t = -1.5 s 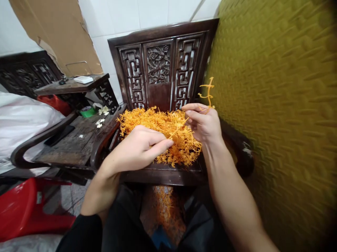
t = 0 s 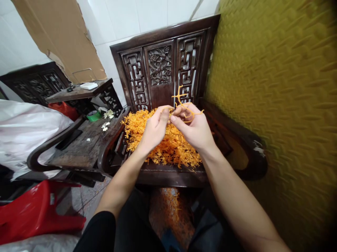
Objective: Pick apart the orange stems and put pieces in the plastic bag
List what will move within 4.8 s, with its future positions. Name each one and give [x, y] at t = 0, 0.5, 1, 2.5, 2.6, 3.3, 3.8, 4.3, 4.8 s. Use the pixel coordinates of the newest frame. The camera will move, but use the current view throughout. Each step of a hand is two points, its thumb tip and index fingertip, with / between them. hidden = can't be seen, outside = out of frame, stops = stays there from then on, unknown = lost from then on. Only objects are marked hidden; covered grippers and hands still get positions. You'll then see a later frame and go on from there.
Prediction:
orange branching plastic stem: [182, 109] [183, 108] [179, 112] [174, 115] [173, 116] [170, 117] [186, 113] [182, 111] [187, 110]
left hand: [170, 110]/[174, 110] [165, 106]/[164, 115] [172, 110]/[172, 113] [163, 107]/[164, 112] [162, 107]/[163, 112] [162, 110]/[162, 114] [142, 105]/[143, 111] [158, 97]/[160, 109] [160, 97]/[163, 109]
right hand: [168, 117]/[175, 115] [170, 118]/[175, 116] [166, 117]/[172, 120] [165, 129]/[168, 131] [165, 130]/[167, 131] [165, 126]/[171, 131] [178, 127]/[173, 125] [172, 124]/[168, 122] [179, 123]/[172, 118]

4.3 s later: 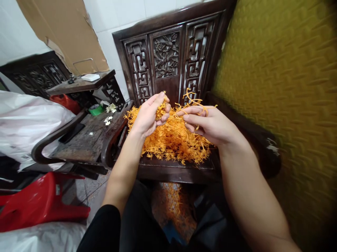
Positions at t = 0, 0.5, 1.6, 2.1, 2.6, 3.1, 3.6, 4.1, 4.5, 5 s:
orange branching plastic stem: [192, 104] [201, 102] hidden hidden [228, 210] hidden hidden hidden hidden hidden
handful of small orange pieces: [161, 110] [163, 110] [86, 202] [106, 207] hidden hidden hidden hidden hidden hidden
orange leafy plastic sprig: hidden hidden hidden hidden hidden hidden [168, 114] [174, 106] [178, 103] [180, 104]
left hand: [166, 88]/[167, 101] [169, 88]/[171, 101] [82, 187]/[89, 195] [105, 202]/[104, 205] [158, 136]/[155, 129] [164, 125]/[168, 121] [168, 111]/[172, 111] [165, 99]/[166, 98] [170, 99]/[168, 99] [172, 103]/[173, 103]
right hand: [181, 118]/[176, 116] [191, 117]/[182, 112] unknown

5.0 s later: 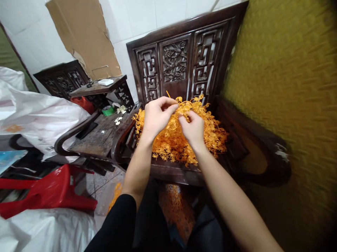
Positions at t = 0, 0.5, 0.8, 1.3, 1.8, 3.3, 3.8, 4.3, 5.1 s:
orange leafy plastic sprig: [185, 107] [213, 96] [203, 103] [217, 106] [242, 122] [185, 121] [187, 116] [203, 119] [215, 103]
left hand: [177, 106]/[178, 105] [187, 104]/[193, 103] [195, 112]/[199, 115] [204, 126]/[199, 109] [189, 120]/[190, 104] [161, 105]/[161, 102] [168, 101]/[161, 94] [173, 107]/[163, 75] [166, 112]/[164, 102]
right hand: [180, 116]/[179, 118] [186, 114]/[193, 102] [199, 110]/[199, 101] [241, 95]/[245, 87] [255, 99]/[256, 91] [182, 125]/[181, 118] [202, 112]/[198, 113] [205, 100]/[207, 108] [244, 86]/[238, 94]

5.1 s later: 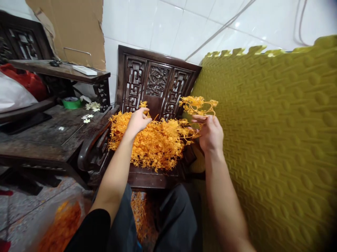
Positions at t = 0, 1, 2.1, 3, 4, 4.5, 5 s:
orange leafy plastic sprig: [191, 120] [257, 203] [215, 136] [162, 140] [164, 132] [171, 126] [164, 135]
left hand: [150, 119]/[149, 111] [231, 186]/[231, 160] [254, 125]/[203, 106] [172, 145]/[165, 125] [166, 131]/[166, 119] [167, 119]/[169, 112] [161, 121]/[156, 104]
right hand: [208, 114]/[203, 118] [262, 171]/[236, 174] [223, 118]/[220, 119] [161, 140]/[158, 137] [168, 127]/[166, 121] [176, 117]/[176, 108] [166, 122]/[164, 124]

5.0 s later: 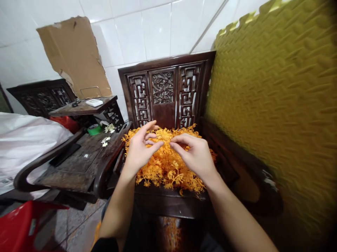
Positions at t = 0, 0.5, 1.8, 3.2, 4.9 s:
orange leafy plastic sprig: [171, 160] [172, 158] [171, 154] [172, 151] [185, 151]
left hand: [164, 142]/[156, 121] [165, 144]/[165, 144] [166, 137]/[163, 145] [169, 143]/[158, 146] [171, 140]/[171, 142]
right hand: [171, 142]/[170, 144] [170, 148]/[168, 150] [174, 142]/[174, 141] [170, 143]/[170, 139] [184, 133]/[187, 136]

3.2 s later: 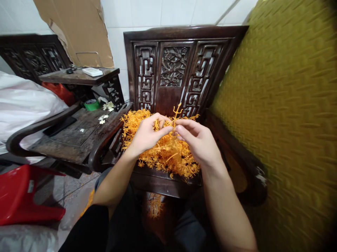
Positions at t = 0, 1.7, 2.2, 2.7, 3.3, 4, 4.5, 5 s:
orange leafy plastic sprig: [174, 137] [187, 138] [198, 157] [182, 135] [176, 132] [225, 139] [204, 132] [210, 146]
left hand: [172, 127]/[160, 129] [174, 125]/[174, 127] [170, 131]/[173, 147] [183, 130]/[181, 138] [175, 133]/[169, 133] [154, 116]/[150, 119] [174, 128]/[173, 127] [176, 138]/[178, 133]
right hand: [174, 127]/[173, 124] [191, 119]/[192, 122] unknown

